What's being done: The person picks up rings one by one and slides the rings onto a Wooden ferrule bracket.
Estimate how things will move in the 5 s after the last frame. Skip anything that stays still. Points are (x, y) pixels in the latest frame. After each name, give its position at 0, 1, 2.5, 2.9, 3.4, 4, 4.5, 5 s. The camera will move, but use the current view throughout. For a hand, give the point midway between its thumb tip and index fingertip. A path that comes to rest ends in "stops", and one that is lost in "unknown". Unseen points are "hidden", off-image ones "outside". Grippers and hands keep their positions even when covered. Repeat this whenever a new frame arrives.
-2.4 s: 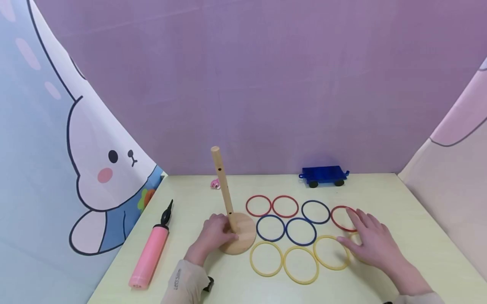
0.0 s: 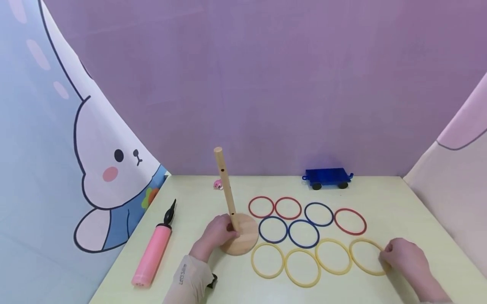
yellow plastic ring: (369, 257) (361, 241) (325, 218) (317, 214) (309, 209) (297, 207) (291, 204) (287, 200)
right hand: (387, 259) (375, 237) (341, 210) (333, 206) (324, 201) (314, 199) (307, 196) (303, 191)

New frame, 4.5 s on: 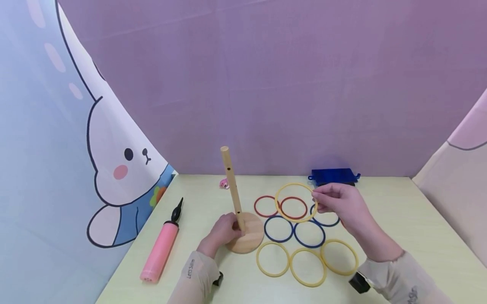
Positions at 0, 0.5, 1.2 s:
yellow plastic ring: (296, 203) (292, 199) (287, 192)
right hand: (312, 195) (308, 190) (301, 183)

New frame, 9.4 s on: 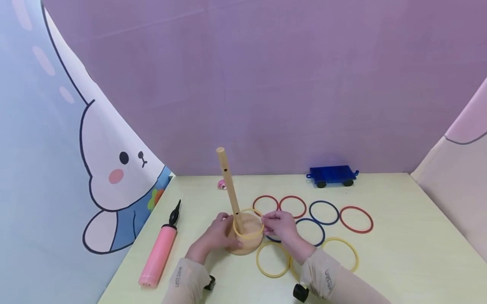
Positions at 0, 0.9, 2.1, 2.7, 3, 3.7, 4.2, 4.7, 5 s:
right hand: (261, 220) (258, 228) (316, 235) (349, 249) (356, 255) (356, 262) (358, 263) (357, 261) (358, 257)

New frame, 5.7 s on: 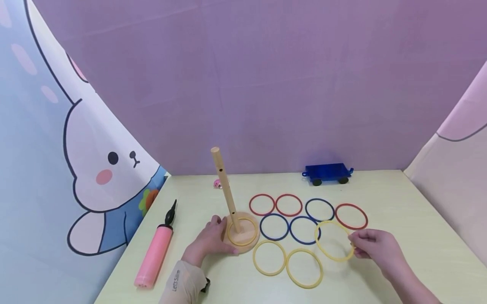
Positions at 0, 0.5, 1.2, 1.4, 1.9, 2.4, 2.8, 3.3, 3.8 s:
yellow plastic ring: (335, 241) (327, 233) (307, 221) (302, 217) (288, 209) (272, 198) (256, 189) (239, 171) (227, 159)
right hand: (349, 239) (340, 228) (321, 214) (315, 210) (302, 200) (286, 189) (270, 179) (255, 162) (244, 150)

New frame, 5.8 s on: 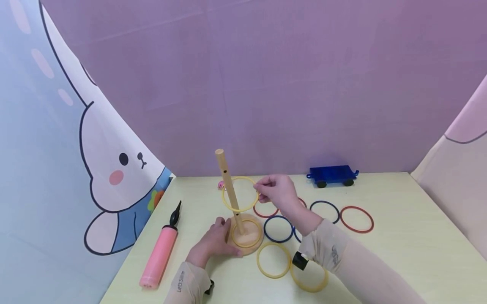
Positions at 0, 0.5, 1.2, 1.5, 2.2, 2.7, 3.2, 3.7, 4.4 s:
yellow plastic ring: (240, 194) (244, 212) (246, 230) stops
right hand: (253, 187) (256, 206) (258, 225) (258, 226) (281, 229) (302, 239) (319, 254) (322, 262) (323, 263)

